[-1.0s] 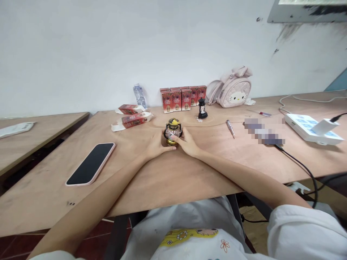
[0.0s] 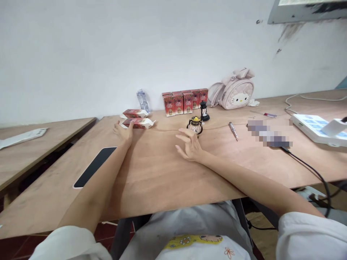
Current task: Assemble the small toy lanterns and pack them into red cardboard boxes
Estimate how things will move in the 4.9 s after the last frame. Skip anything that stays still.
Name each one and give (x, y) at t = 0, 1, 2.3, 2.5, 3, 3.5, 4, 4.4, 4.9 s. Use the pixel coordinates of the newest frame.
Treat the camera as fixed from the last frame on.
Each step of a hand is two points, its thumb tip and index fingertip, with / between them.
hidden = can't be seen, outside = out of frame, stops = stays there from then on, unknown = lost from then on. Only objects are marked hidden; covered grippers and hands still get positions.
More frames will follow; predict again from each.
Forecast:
red cardboard box: (143, 127) (163, 136) (165, 131) (166, 135) (167, 135) (166, 134) (164, 134) (159, 135) (159, 136)
right hand: (178, 146)/(177, 136) (173, 150)/(169, 145) (180, 145)/(174, 149) (173, 152)/(170, 145) (178, 144)/(169, 140) (185, 146)/(172, 144) (183, 145)/(172, 146) (174, 148)/(164, 140) (174, 149)/(165, 141)

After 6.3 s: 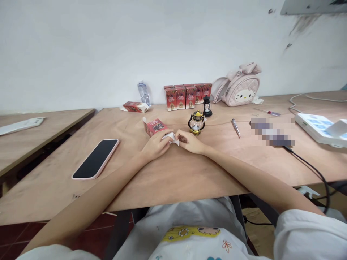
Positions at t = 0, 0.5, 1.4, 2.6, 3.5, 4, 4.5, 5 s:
red cardboard box: (159, 131) (162, 129) (161, 129) (161, 129) (155, 134) stops
left hand: (168, 142)/(171, 141) (168, 141)/(169, 140) (166, 138)/(169, 137) (171, 142)/(173, 134) (168, 146)/(172, 147) (169, 146)/(169, 141) (171, 146)/(173, 147) (171, 146)/(175, 145)
right hand: (177, 144)/(178, 141) (174, 143)/(175, 143) (172, 140)/(174, 140) (174, 138)/(175, 137) (175, 139)/(174, 132) (175, 137)/(177, 135) (174, 139)/(174, 136) (174, 138)/(174, 135)

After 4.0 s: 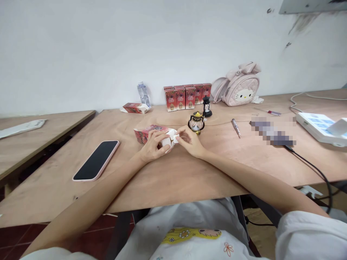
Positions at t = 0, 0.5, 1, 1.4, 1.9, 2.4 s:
left hand: (169, 147)/(169, 142) (171, 147)/(173, 148) (171, 147)/(175, 146) (172, 146)/(175, 146) (173, 147)/(173, 145) (169, 140)/(169, 129)
right hand: (175, 138)/(176, 136) (174, 140)/(174, 136) (174, 139)/(174, 136) (174, 140)/(173, 137) (173, 140)/(171, 131) (175, 138)/(175, 137)

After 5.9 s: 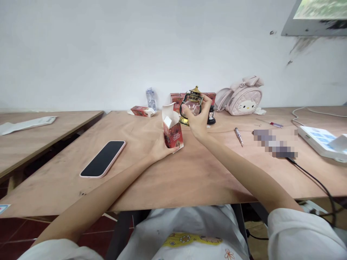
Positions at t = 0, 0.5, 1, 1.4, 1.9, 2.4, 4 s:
gold and black toy lantern: (191, 106) (180, 105) (184, 101) (173, 111) (171, 111) (169, 111) (173, 111)
right hand: (184, 105)/(199, 93) (174, 100)/(181, 93) (174, 105)/(185, 87) (166, 118)/(172, 98) (162, 119)/(167, 99) (163, 117)/(165, 99) (167, 121)/(171, 98)

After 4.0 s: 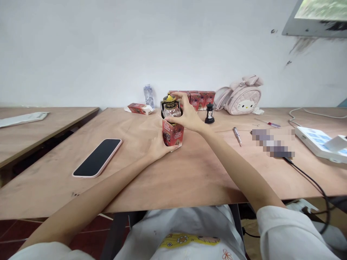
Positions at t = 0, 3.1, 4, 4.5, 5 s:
gold and black toy lantern: (171, 109) (181, 131) (182, 133) (183, 134) (183, 136)
red cardboard box: (173, 134) (180, 142) (178, 141) (181, 144) (182, 145)
left hand: (177, 145)/(167, 127) (181, 154)/(177, 123) unknown
right hand: (165, 120)/(170, 95) (171, 125)/(168, 115) (178, 98)/(165, 112) (167, 114)/(167, 113) (174, 128)/(162, 126)

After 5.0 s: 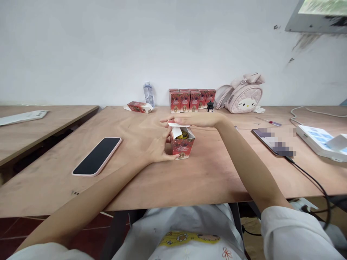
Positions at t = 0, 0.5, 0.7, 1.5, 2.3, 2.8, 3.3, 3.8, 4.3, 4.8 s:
red cardboard box: (182, 144) (181, 141) (180, 141) (179, 140) (180, 139) (179, 138) (187, 121) (205, 94) (210, 100) (205, 102)
red cardboard box: (194, 101) (194, 101) (194, 101) (194, 101) (194, 101) (194, 101) (194, 101) (194, 101) (194, 101) (193, 92)
left hand: (179, 155)/(178, 125) (179, 152)/(170, 120) (180, 153)/(174, 122) (178, 148)/(175, 129) (179, 147)/(176, 129) (178, 145)/(175, 127) (177, 147)/(177, 137) (177, 149)/(179, 141) (177, 152)/(180, 141) (174, 154)/(178, 142)
right hand: (174, 126)/(162, 125) (177, 132)/(164, 123) (174, 132)/(163, 126) (167, 121)/(162, 125) (182, 128)/(171, 118) (171, 124)/(166, 116) (190, 122)/(183, 104) (207, 82)/(210, 80) (203, 96)/(210, 90) (198, 97)/(197, 95)

